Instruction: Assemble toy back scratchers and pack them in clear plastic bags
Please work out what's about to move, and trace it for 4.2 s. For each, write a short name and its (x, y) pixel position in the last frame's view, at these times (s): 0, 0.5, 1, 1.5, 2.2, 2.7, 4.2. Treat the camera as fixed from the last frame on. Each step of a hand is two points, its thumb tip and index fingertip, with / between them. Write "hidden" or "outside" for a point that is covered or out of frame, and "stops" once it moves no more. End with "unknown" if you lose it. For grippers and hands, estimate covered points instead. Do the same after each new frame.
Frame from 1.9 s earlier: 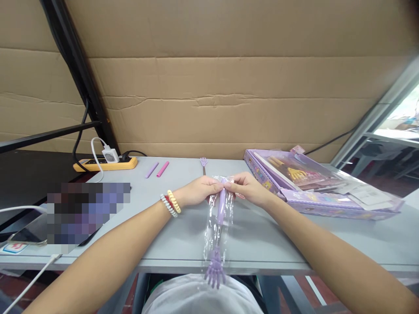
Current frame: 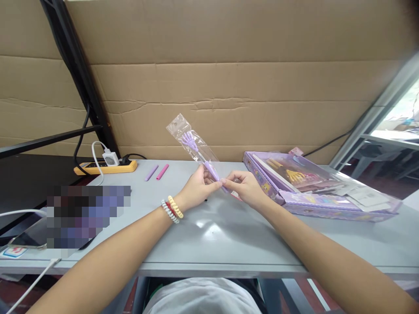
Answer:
purple back scratcher in clear bag: (200, 157) (209, 156) (205, 150) (218, 153) (220, 167) stops
small purple label card: hidden hidden hidden (253, 192) (253, 192) (252, 193) (256, 161)
left hand: (225, 182)/(216, 173) (227, 192)/(220, 173) (204, 177)/(207, 162) (190, 175)/(199, 167) (187, 180)/(199, 172) (188, 181)/(201, 173) (192, 176)/(201, 170)
right hand: (220, 180)/(228, 188) (218, 184)/(228, 195) (228, 175)/(237, 187) (258, 188)/(252, 187) (256, 200)/(249, 193) (257, 204)/(251, 194) (253, 167)/(255, 168)

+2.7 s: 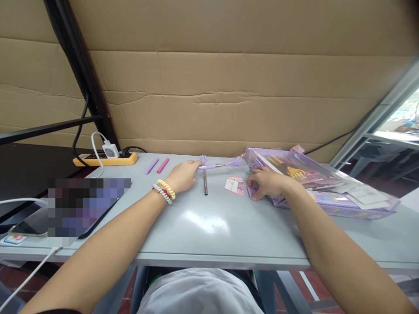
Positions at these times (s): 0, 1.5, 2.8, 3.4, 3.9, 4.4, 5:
purple back scratcher in clear bag: (221, 165) (222, 162) (224, 161) (225, 158) (228, 160) (227, 158) (225, 156)
small purple label card: (252, 188) (258, 157) (253, 163) (264, 151) (260, 153) (269, 148) (271, 146)
left hand: (189, 175)/(201, 168) (193, 170)/(202, 165) (194, 169)/(203, 163) (198, 169)/(205, 167) (200, 170)/(208, 169) (196, 165)/(206, 161) (195, 163)/(203, 160)
right hand: (257, 199)/(251, 190) (255, 163)/(257, 164) (253, 166)/(254, 164) (261, 153)/(259, 147) (262, 157)/(264, 159) (267, 155)/(271, 158) (271, 149)/(278, 151)

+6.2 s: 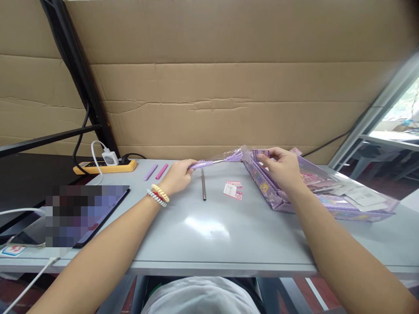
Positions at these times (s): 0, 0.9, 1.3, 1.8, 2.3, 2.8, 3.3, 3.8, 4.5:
small purple label card: (261, 155) (261, 156) (260, 157) (258, 157) (263, 154) (263, 154) (260, 157) (257, 159) (254, 160)
right hand: (258, 155)/(261, 159) (259, 155)/(257, 149) (259, 157)/(258, 157) (257, 163)/(253, 151) (261, 158)/(261, 149) (263, 156)/(268, 159) (256, 159)/(259, 157) (260, 159)/(258, 163) (260, 164)/(255, 160)

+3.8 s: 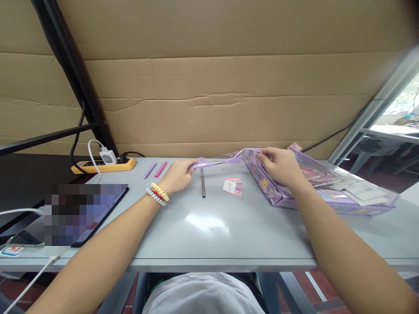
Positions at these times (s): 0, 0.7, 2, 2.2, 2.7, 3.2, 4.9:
purple back scratcher in clear bag: (221, 162) (221, 163) (221, 163) (222, 163) (223, 163) (241, 164) (279, 173)
small purple label card: (256, 155) (254, 156) (255, 156) (256, 156) (257, 156) (281, 151) (313, 189)
left hand: (192, 168)/(200, 166) (192, 169)/(200, 166) (194, 168)/(202, 166) (195, 169)/(203, 167) (196, 170)/(204, 167) (209, 177)/(216, 174) (209, 165)/(208, 160)
right hand: (259, 155)/(257, 160) (259, 160)/(254, 156) (255, 156)/(252, 156) (256, 158)/(262, 162) (256, 157)/(264, 159) (221, 189)/(212, 182) (243, 165)/(232, 151)

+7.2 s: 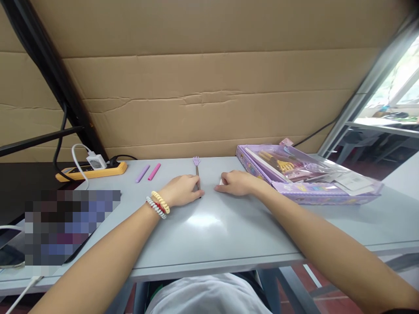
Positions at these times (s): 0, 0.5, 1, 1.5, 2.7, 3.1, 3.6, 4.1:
purple cardboard display box: (303, 175) (303, 175) (303, 175) (303, 175) (304, 175) (304, 175) (299, 175) (278, 179)
left hand: (204, 192)/(199, 191) (200, 187)/(190, 195) (172, 172)/(170, 171) (165, 175)/(159, 168) (172, 176)/(164, 171) (180, 179)/(177, 176) stops
right hand: (215, 188)/(225, 187) (215, 188)/(225, 187) (216, 189)/(226, 188) (216, 189)/(226, 187) (239, 168)/(247, 168) (247, 171)/(252, 170) (253, 177)/(248, 176) (218, 191)/(222, 186)

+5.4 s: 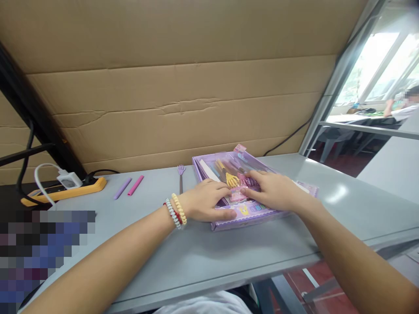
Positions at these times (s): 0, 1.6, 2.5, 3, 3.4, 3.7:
purple cardboard display box: (245, 188) (239, 185) (244, 201) (247, 205) (250, 206) (242, 195)
left hand: (236, 216)/(231, 202) (223, 221)/(226, 222) (257, 280)/(254, 290) unknown
right hand: (243, 187)/(246, 180) (256, 217)/(248, 208) (288, 242)/(283, 252) (322, 282)/(298, 228) (309, 245)/(293, 211) (302, 238)/(305, 199)

